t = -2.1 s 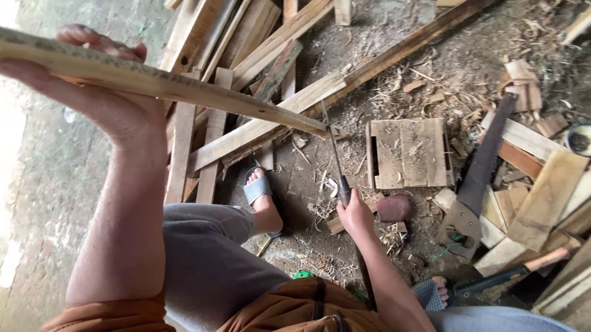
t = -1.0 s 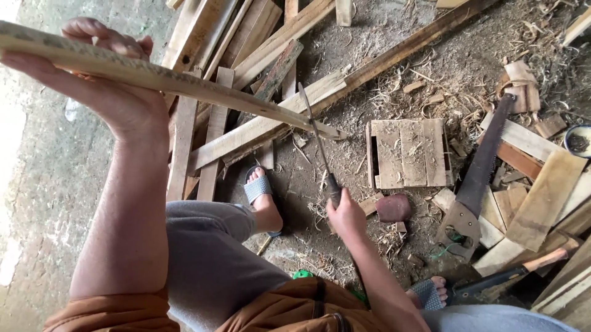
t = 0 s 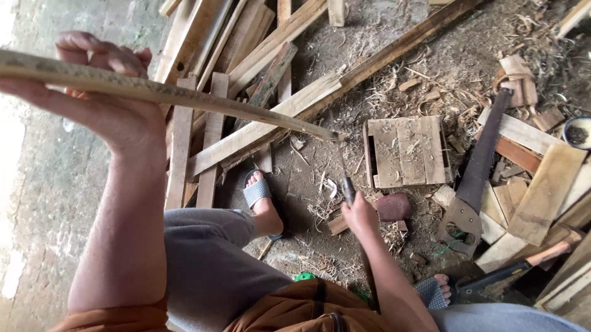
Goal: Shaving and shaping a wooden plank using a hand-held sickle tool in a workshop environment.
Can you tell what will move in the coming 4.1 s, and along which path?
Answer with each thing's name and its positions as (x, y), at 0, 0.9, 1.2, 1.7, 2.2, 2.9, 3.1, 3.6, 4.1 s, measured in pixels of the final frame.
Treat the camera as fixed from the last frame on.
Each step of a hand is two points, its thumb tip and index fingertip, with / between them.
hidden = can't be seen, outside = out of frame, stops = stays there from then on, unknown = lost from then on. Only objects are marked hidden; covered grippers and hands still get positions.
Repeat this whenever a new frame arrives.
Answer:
long pale wooden plank: (171, 94) (188, 68) (204, 82) (189, 77) (183, 59) (185, 57) (198, 60) (209, 66) (208, 72)
long-handled sickle: (348, 188) (360, 175) (411, 183) (412, 216) (384, 205) (392, 201) (386, 197) stops
left hand: (16, 107)/(94, 53) (68, 23)/outside outside (76, 53)/(144, 4) (86, 32)/outside (53, 39)/outside (57, 47)/outside (60, 66)/(114, 7) (64, 78)/(117, 15)
right hand: (346, 203)/(353, 201) (348, 191)/(353, 191) (389, 201)/(394, 195) (391, 231)/(400, 206) (369, 217)/(374, 195) (389, 198)/(378, 201) (377, 202)/(369, 200) (378, 203)/(367, 198) (381, 199)/(372, 197)

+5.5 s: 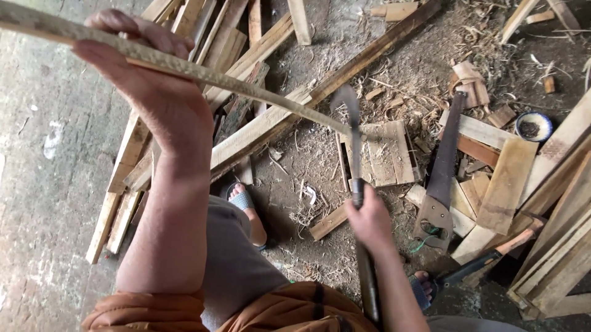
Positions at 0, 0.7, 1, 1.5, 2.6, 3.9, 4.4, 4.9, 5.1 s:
long pale wooden plank: (189, 71) (196, 75) (199, 71) (192, 73) (199, 70) (200, 76) (198, 76) (195, 73) (195, 71)
long-handled sickle: (357, 190) (349, 192) (341, 189) (349, 190) stops
left hand: (82, 63)/(129, 40) (84, 76)/(128, 38) (81, 70)/(127, 30) (72, 73)/(114, 32) (80, 65)/(120, 25) (79, 75)/(119, 30) (78, 77)/(126, 27) (84, 72)/(126, 28) (82, 68)/(123, 27)
right hand: (349, 201)/(351, 197) (345, 205)/(359, 179) (338, 204)/(351, 174) (344, 201)/(359, 173) stops

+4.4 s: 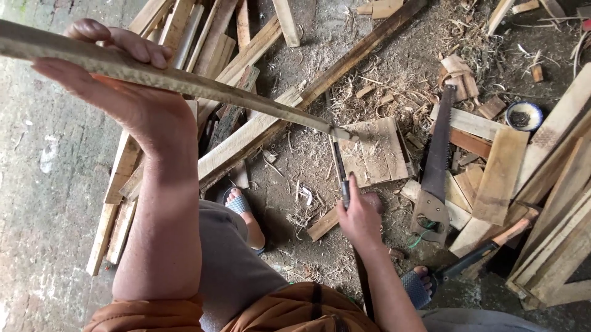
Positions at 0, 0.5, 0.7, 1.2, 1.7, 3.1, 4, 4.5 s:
left hand: (55, 88)/(103, 35) (60, 82)/(103, 36) (58, 78)/(100, 35) (56, 79)/(98, 36) (51, 77)/(95, 40) (50, 79)/(92, 36) (54, 89)/(100, 31) (59, 89)/(80, 29)

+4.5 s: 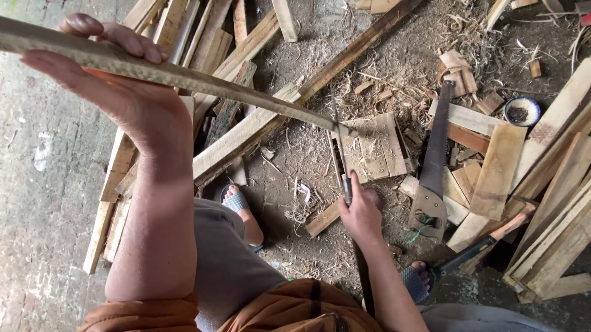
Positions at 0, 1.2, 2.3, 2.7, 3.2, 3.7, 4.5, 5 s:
long-handled sickle: (347, 186) (326, 191) (359, 182) (346, 184) stops
left hand: (55, 86)/(76, 24) (108, 51)/(15, 55) (78, 67)/outside (61, 99)/(0, 68) (42, 111)/(20, 35) (73, 86)/(5, 67) (72, 82)/(23, 31) (62, 86)/(54, 10)
right hand: (343, 199)/(355, 169) (327, 198)/(334, 170) (358, 180)/(348, 166) (338, 191)/(337, 174) (332, 193)/(334, 179) (332, 198)/(327, 175) (332, 196)/(335, 188) (333, 198)/(332, 176)

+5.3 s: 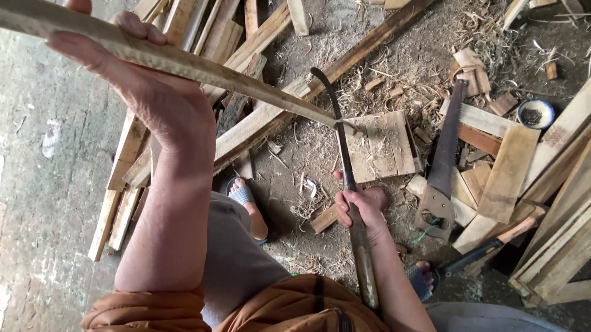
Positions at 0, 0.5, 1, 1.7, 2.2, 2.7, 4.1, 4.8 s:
long-handled sickle: (350, 182) (353, 179) (371, 177) (347, 180) (352, 178) (341, 180) (337, 182) (355, 183)
left hand: (76, 67)/outside (80, 63)/outside (96, 51)/outside (81, 55)/(49, 5) (72, 62)/(82, 1) (84, 53)/(49, 4) (83, 54)/(45, 9) (81, 64)/(73, 1)
right hand: (343, 195)/(335, 173) (344, 192)/(341, 171) (357, 188)/(367, 164) (338, 192)/(355, 156) (342, 191)/(357, 157) (337, 195)/(350, 157) (329, 195)/(343, 162) (347, 196)/(361, 174)

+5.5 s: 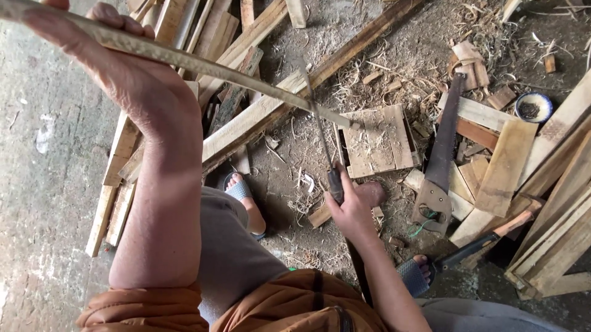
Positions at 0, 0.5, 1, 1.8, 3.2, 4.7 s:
long pale wooden plank: (187, 61) (182, 62) (185, 65) (178, 72) (198, 65) (193, 63)
long-handled sickle: (335, 181) (332, 183) (330, 184) (345, 181) (348, 180) (354, 182)
left hand: (61, 64)/(19, 14) (74, 51)/(18, 15) (73, 65)/(41, 10) (114, 51)/(20, 41) (76, 78)/(48, 4) (77, 80)/(54, 3)
right hand: (330, 195)/(342, 165) (326, 195)/(336, 167) (324, 197)/(336, 166) (336, 193)/(347, 175) (342, 190)/(331, 176) (350, 189)/(338, 183)

